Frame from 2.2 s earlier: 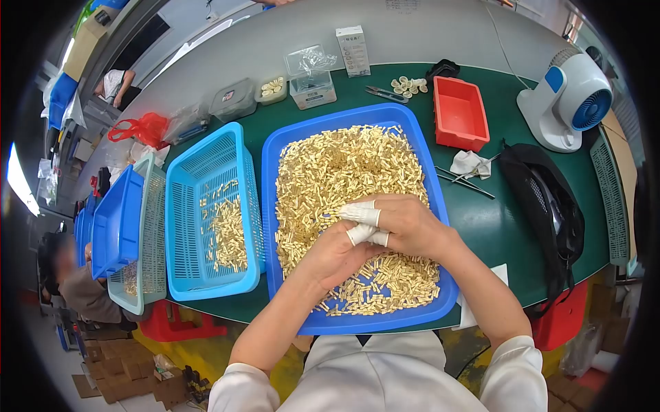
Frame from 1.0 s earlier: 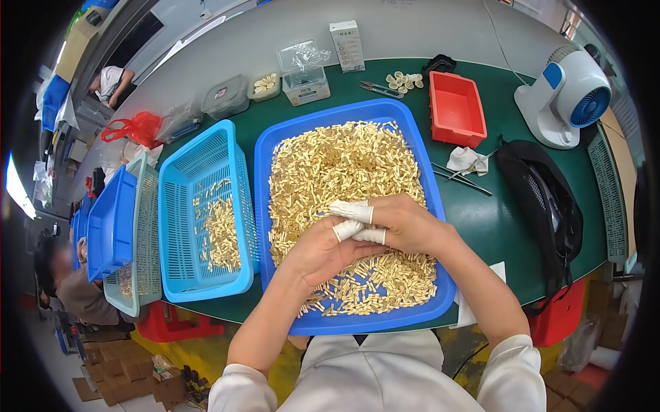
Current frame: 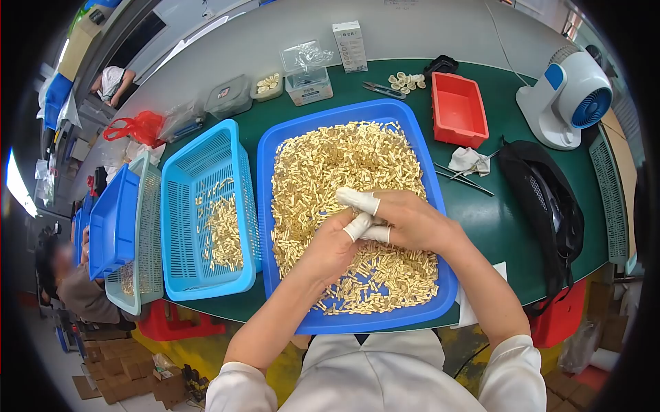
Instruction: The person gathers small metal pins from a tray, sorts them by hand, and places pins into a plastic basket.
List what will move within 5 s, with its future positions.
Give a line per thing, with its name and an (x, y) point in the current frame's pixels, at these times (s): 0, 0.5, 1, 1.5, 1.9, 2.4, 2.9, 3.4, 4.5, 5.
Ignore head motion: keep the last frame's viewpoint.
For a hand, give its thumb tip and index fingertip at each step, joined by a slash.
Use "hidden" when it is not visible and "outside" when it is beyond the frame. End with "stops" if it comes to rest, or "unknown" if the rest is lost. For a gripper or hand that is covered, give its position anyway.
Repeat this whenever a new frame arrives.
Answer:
bunch of small brass pins: (368, 219) (364, 236) (363, 237) (354, 226) (327, 264) (330, 267) (338, 252) (214, 223) hidden hidden
left hand: (367, 215)/(377, 210) (374, 237)/(377, 225) (377, 244)/(377, 230) (361, 234)/(370, 231) (314, 259)/(332, 251) (311, 257)/(324, 243) (321, 254)/(340, 244) (214, 230)/(209, 217) (380, 240)/(388, 214) (367, 237)/(368, 222)
right hand: (367, 234)/(342, 195) (371, 247)/(357, 192) (372, 253)/(358, 201) (375, 244)/(364, 195) (369, 214)/(359, 190) (367, 217)/(362, 199) (365, 217)/(373, 210) (368, 208)/(363, 192) (384, 189)/(377, 171) (374, 198)/(370, 182)

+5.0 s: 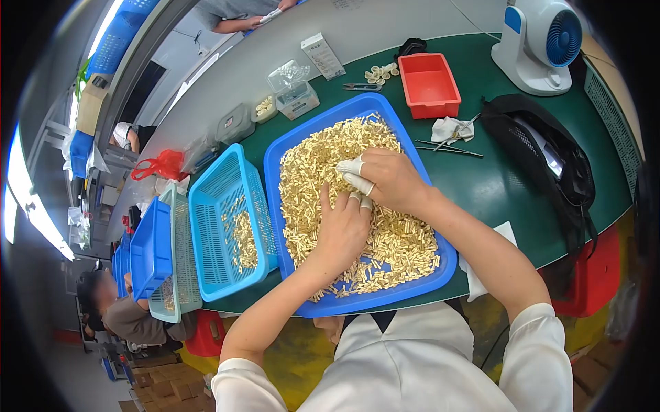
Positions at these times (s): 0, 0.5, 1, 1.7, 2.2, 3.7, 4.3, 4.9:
left hand: (361, 219)/(360, 205) (339, 187)/(353, 189) (339, 190)/(354, 190) (343, 194)/(356, 194) (349, 197)/(359, 195) (342, 200)/(353, 193) (339, 196)/(352, 192) (338, 195)/(353, 189)
right hand: (352, 181)/(346, 168) (348, 186)/(329, 172) (354, 199)/(336, 187) (359, 197)/(336, 182) (359, 193)/(341, 183) (347, 212)/(332, 192) (345, 208)/(332, 189) (348, 206)/(336, 187)

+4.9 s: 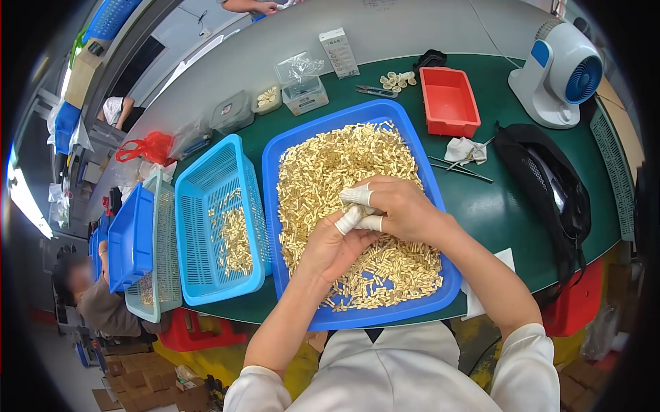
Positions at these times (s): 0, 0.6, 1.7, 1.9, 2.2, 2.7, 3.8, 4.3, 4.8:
bunch of small brass pins: (363, 210) hidden hidden hidden (362, 218) (360, 231) (359, 227) (323, 231) (344, 238)
left hand: (352, 209)/(367, 202) (358, 214)/(372, 207) (358, 222)/(371, 207) (362, 228)/(371, 213) (362, 227)/(369, 217) (367, 235)/(372, 219) (367, 231)/(371, 214) (312, 234)/(325, 216) (334, 241)/(354, 225)
right hand: (361, 220)/(350, 199) (361, 227)/(347, 208) (356, 230)/(342, 217) (357, 231)/(342, 218) (362, 236)/(343, 207) unknown

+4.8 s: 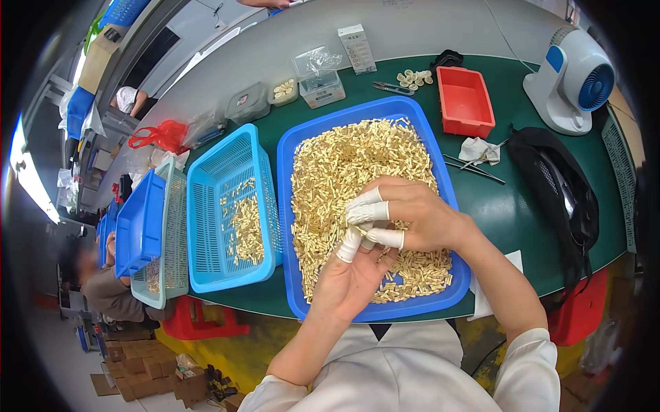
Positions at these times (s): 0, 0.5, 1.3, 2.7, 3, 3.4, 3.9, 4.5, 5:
bunch of small brass pins: hidden hidden hidden (381, 193) (383, 203) (385, 208) (385, 206) (385, 203) hidden
left hand: (348, 231)/(369, 217) (339, 230)/(360, 216) (278, 242)/(273, 230) (379, 195)/(388, 204) (375, 196)/(387, 207) (378, 197)/(391, 208) (379, 201)/(391, 207) (374, 197)/(391, 193) (379, 201)/(395, 197)
right hand: (374, 232)/(354, 213) (380, 216)/(365, 193) (382, 198)/(371, 182) (395, 204)/(367, 183) (395, 203)/(367, 190) (394, 208)/(363, 192) (396, 212)/(355, 187) (385, 215)/(365, 185) (385, 216)/(366, 196)

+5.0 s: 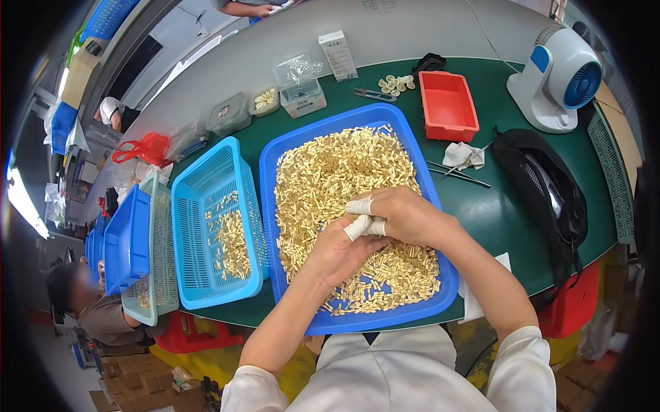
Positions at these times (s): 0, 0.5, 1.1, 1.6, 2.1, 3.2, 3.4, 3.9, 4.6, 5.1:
bunch of small brass pins: hidden hidden (372, 217) (371, 215) hidden (359, 229) (362, 229) (363, 228) (355, 220) (330, 237)
left hand: (363, 213)/(379, 208) (366, 217)/(380, 204) (364, 217)/(375, 212) (361, 214)/(376, 210) (355, 210)/(368, 204) (372, 234)/(376, 214) (371, 235)/(375, 215) (372, 234)/(375, 217) (364, 226)/(371, 210) (327, 247)/(345, 231)
right hand: (370, 227)/(349, 208) (366, 232)/(347, 216) (370, 222)/(362, 212) (372, 224)/(355, 206) (368, 218)/(354, 199) (375, 224)/(351, 206) (382, 228)/(358, 211) (379, 231)/(359, 210) (377, 208)/(361, 192) (377, 201)/(358, 183)

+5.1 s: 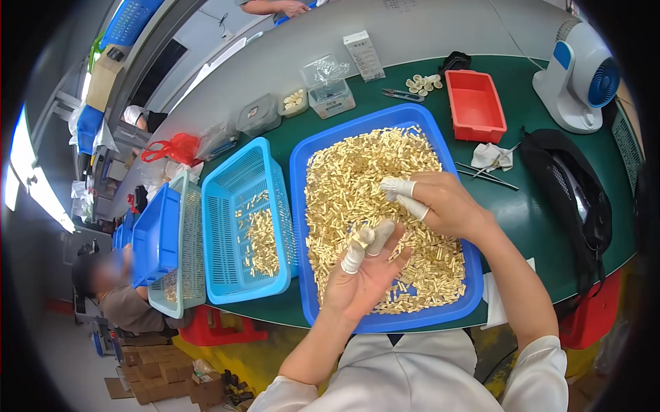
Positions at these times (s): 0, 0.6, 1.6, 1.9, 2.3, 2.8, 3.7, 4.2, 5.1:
bunch of small brass pins: (357, 238) (335, 253) hidden hidden hidden hidden hidden hidden hidden
bunch of small brass pins: hidden hidden hidden hidden hidden (388, 208) (398, 214) (402, 218) (392, 206)
left hand: (354, 247)/(372, 232) (318, 258)/(330, 236) (386, 255)/(365, 226) (400, 235)/(378, 217) (385, 223)/(379, 217) (385, 213)/(383, 214) (391, 210)/(403, 215) (395, 214)/(405, 217) (395, 211)/(404, 212)
right hand: (405, 203)/(386, 184) (403, 217)/(385, 205) (402, 202)/(390, 189) (402, 204)/(391, 191) (404, 208)/(389, 195) (404, 216)/(388, 200) (418, 213)/(405, 210) (413, 214)/(397, 207) (402, 203)/(395, 194)

